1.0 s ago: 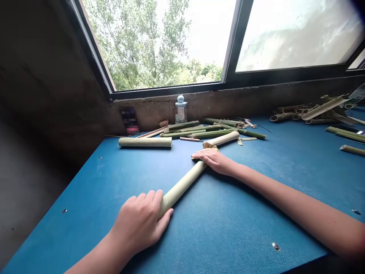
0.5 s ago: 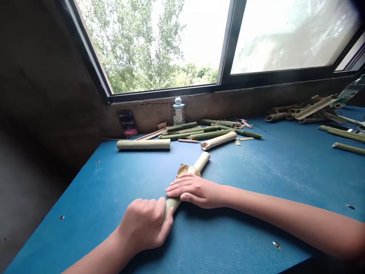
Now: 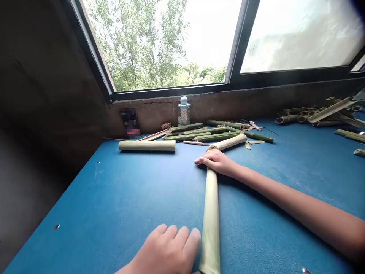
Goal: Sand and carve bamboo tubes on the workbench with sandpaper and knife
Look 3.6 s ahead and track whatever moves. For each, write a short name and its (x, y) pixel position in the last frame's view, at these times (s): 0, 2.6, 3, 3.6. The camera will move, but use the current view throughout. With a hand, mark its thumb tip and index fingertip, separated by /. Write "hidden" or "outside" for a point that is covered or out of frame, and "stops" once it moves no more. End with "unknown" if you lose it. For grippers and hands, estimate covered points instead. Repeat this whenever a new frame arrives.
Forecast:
narrow pale green bamboo piece: (212, 202) hidden (194, 191) (183, 182)
torn tan sandpaper: (211, 152) (205, 153) (205, 151) (203, 153)
right hand: (200, 162)/(195, 166) (201, 165)/(190, 168) (209, 162)/(195, 159) (201, 163)/(192, 155)

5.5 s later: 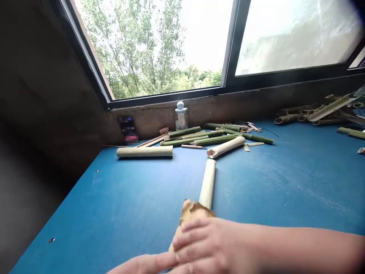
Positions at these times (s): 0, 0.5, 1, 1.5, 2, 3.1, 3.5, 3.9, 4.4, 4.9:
narrow pale green bamboo piece: hidden (189, 195) (163, 163) stops
wide pale green bamboo piece: (145, 152) (145, 152) (145, 152) (141, 160) (135, 160) (174, 172) (193, 187) (195, 201) (195, 198) (192, 190)
torn tan sandpaper: (191, 216) (205, 157) (204, 172) (205, 172) (211, 176) (201, 172) (212, 150) (193, 197) (191, 189) (191, 168)
right hand: (199, 273)/(177, 258) (204, 167)/(194, 162) (201, 180)/(193, 178) (201, 180)/(194, 179) (199, 197)/(188, 190) (209, 173)/(195, 162) (215, 154)/(205, 143) (198, 224)/(179, 217) (195, 222)/(175, 214) (189, 193)/(175, 189)

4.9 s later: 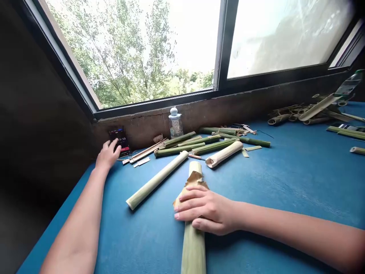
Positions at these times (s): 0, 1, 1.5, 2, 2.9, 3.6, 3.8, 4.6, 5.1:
wide pale green bamboo piece: (194, 217) (201, 207) (200, 209) (203, 205) (197, 206) (203, 211) (197, 212) (208, 209) (202, 205)
torn tan sandpaper: (191, 188) (198, 166) (192, 201) (198, 161) (189, 222) (197, 165) (190, 190) (198, 167) (192, 193)
left hand: (121, 146)/(117, 139) (117, 137)/(116, 136) unknown
right hand: (192, 222)/(175, 216) (197, 190)/(184, 189) (201, 235)/(184, 235) (198, 198)/(186, 200) outside/(184, 266) (196, 182)/(189, 185) (194, 224)/(182, 221) (201, 192)/(190, 192) (200, 233)/(186, 233)

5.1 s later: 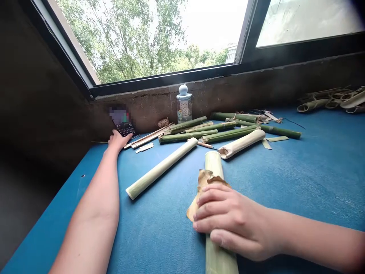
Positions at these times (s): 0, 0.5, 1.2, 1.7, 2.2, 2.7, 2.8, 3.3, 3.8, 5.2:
wide pale green bamboo piece: (218, 207) (223, 208) (222, 210) (216, 210) (216, 206) (215, 205) (215, 206) (216, 206) (216, 209) (210, 208)
torn tan sandpaper: (204, 190) (212, 161) (211, 162) (203, 189) (205, 182) (203, 186) (204, 180) (205, 182) (205, 169) (199, 200)
left hand: (132, 134)/(116, 129) (123, 130)/(121, 131) (126, 132)/(124, 132) (126, 131)/(123, 130) (126, 131)/(123, 130) (136, 132)/(121, 127) (132, 132)/(119, 129) (128, 131)/(122, 130) (125, 132)/(124, 131) (123, 129)/(122, 130)
right hand: (216, 247)/(194, 239) (215, 183)/(202, 184) (216, 188)/(201, 191) (218, 226)/(197, 222) (221, 225)/(198, 220) (218, 239)/(195, 230) (216, 214)/(197, 211) (214, 224)/(195, 220) (214, 198)/(199, 199) (213, 234)/(192, 231)

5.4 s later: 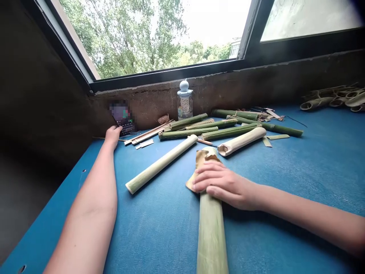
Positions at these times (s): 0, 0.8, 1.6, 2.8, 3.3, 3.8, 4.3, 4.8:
wide pale green bamboo piece: (211, 204) (210, 206) (212, 200) (210, 189) (214, 192) (213, 192) (212, 190) (215, 188)
torn tan sandpaper: (202, 164) (200, 175) (202, 163) (197, 181) (204, 166) (202, 169) (201, 175) (201, 184)
left hand: (123, 126)/(122, 127) (125, 128)/(123, 128) (125, 128)/(123, 128) (124, 127)/(123, 127) (125, 126)/(123, 127) (125, 128)/(123, 128) (125, 128)/(123, 128) (133, 131)/(118, 126)
right hand: (207, 204)/(191, 203) (209, 208)/(192, 208) (207, 212)/(191, 210) (212, 214)/(194, 213) (213, 193)/(198, 193) (213, 197)/(197, 196) (213, 201)/(197, 200) (216, 231)/(196, 224)

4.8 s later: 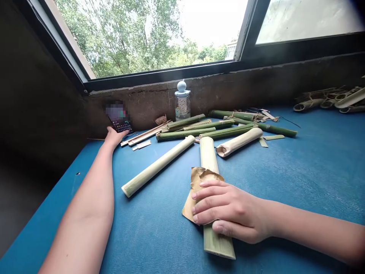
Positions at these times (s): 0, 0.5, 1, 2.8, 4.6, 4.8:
torn tan sandpaper: (200, 186) (204, 165) (204, 165) (203, 168) (204, 157) (202, 163)
left hand: (129, 132)/(114, 126) (121, 127)/(119, 127) (122, 128)/(120, 127) (124, 129)/(120, 128) (125, 130)/(119, 127) (130, 130)/(116, 126)
right hand: (215, 235)/(195, 228) (211, 199)/(195, 199) (212, 197)/(196, 197) (214, 197)/(199, 200) (209, 183)/(196, 185) (209, 190)/(195, 192)

